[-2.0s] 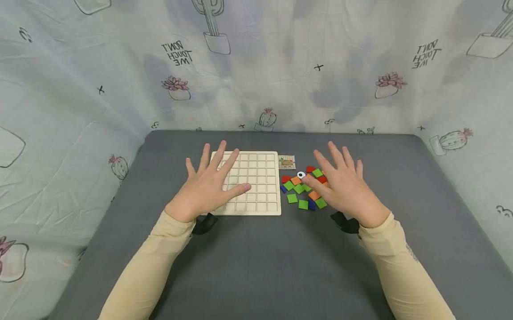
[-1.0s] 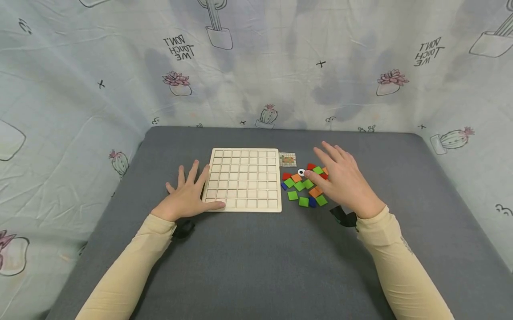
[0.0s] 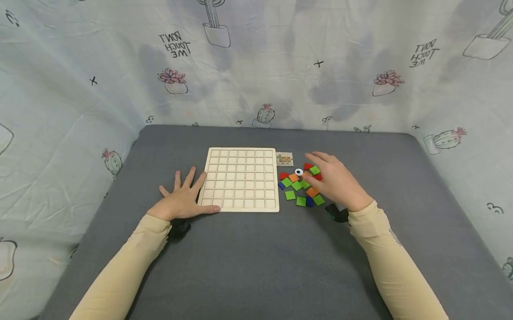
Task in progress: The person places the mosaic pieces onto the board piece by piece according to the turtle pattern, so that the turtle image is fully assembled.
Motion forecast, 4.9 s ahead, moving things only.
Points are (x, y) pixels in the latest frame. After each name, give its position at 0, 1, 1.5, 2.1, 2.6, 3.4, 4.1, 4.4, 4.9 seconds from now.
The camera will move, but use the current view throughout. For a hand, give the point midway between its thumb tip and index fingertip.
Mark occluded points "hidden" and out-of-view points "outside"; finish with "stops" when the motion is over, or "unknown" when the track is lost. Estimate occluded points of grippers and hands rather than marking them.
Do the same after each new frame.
white eye tile: (299, 172) (299, 172) (299, 172) (300, 173) (300, 173) (278, 166) (237, 162) (222, 159) (212, 158)
right hand: (303, 167) (295, 171) (295, 172) (295, 175) (294, 176) (271, 169) (231, 164) (215, 162) (205, 162)

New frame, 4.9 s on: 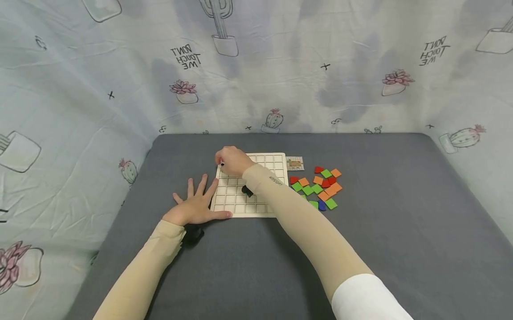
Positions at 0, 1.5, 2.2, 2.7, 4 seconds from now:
right hand: (216, 168) (222, 164) (247, 175) (267, 179) (310, 159)

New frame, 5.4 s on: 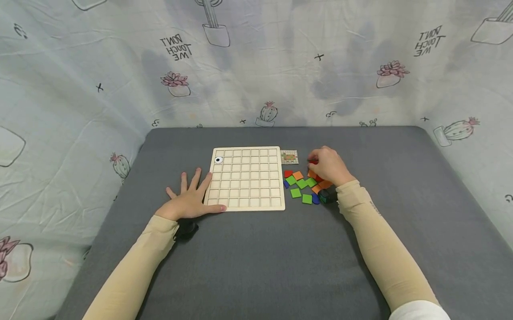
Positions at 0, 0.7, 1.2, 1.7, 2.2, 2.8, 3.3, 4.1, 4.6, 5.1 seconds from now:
red quarter-circle tile: (315, 162) (314, 162) (314, 162) (301, 162) (280, 162) (250, 158) (234, 155) (223, 159) stops
right hand: (307, 163) (309, 165) (307, 165) (295, 165) (276, 166) (244, 161) (228, 160) (220, 160) (220, 157) (232, 157)

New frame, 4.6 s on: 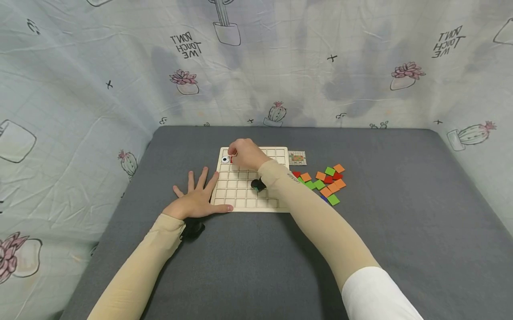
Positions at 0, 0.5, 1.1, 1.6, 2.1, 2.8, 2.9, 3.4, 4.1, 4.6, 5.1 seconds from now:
right hand: (227, 156) (240, 157) (266, 164) (286, 176) (291, 182) (295, 181) (295, 182) (295, 184) (295, 186) (294, 185) (289, 183)

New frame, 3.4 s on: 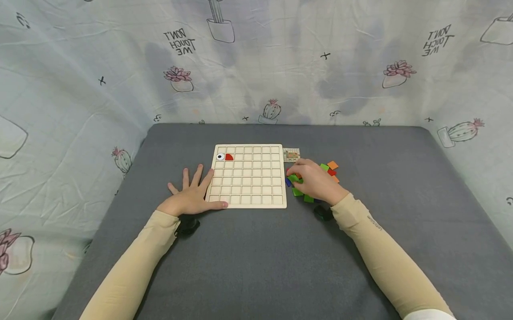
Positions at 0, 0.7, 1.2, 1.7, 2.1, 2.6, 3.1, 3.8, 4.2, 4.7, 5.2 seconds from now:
green square tile: (293, 178) (294, 179) (294, 178) (288, 176) (271, 173) (242, 167) (226, 160) (217, 161) stops
right hand: (290, 180) (290, 183) (289, 182) (283, 180) (266, 176) (237, 170) (219, 162) (210, 164) stops

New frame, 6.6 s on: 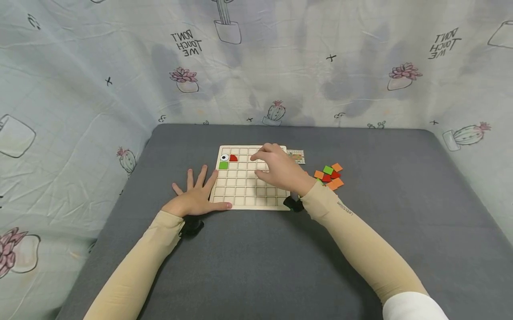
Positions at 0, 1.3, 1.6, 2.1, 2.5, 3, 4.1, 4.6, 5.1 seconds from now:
green square tile: hidden (303, 193) (303, 193) (302, 194) (302, 195) (303, 195) (299, 188) (274, 178) (252, 168)
right hand: (251, 167) (290, 189) (292, 193) (296, 197) (297, 198) (296, 200) (293, 192) (268, 181) (247, 170)

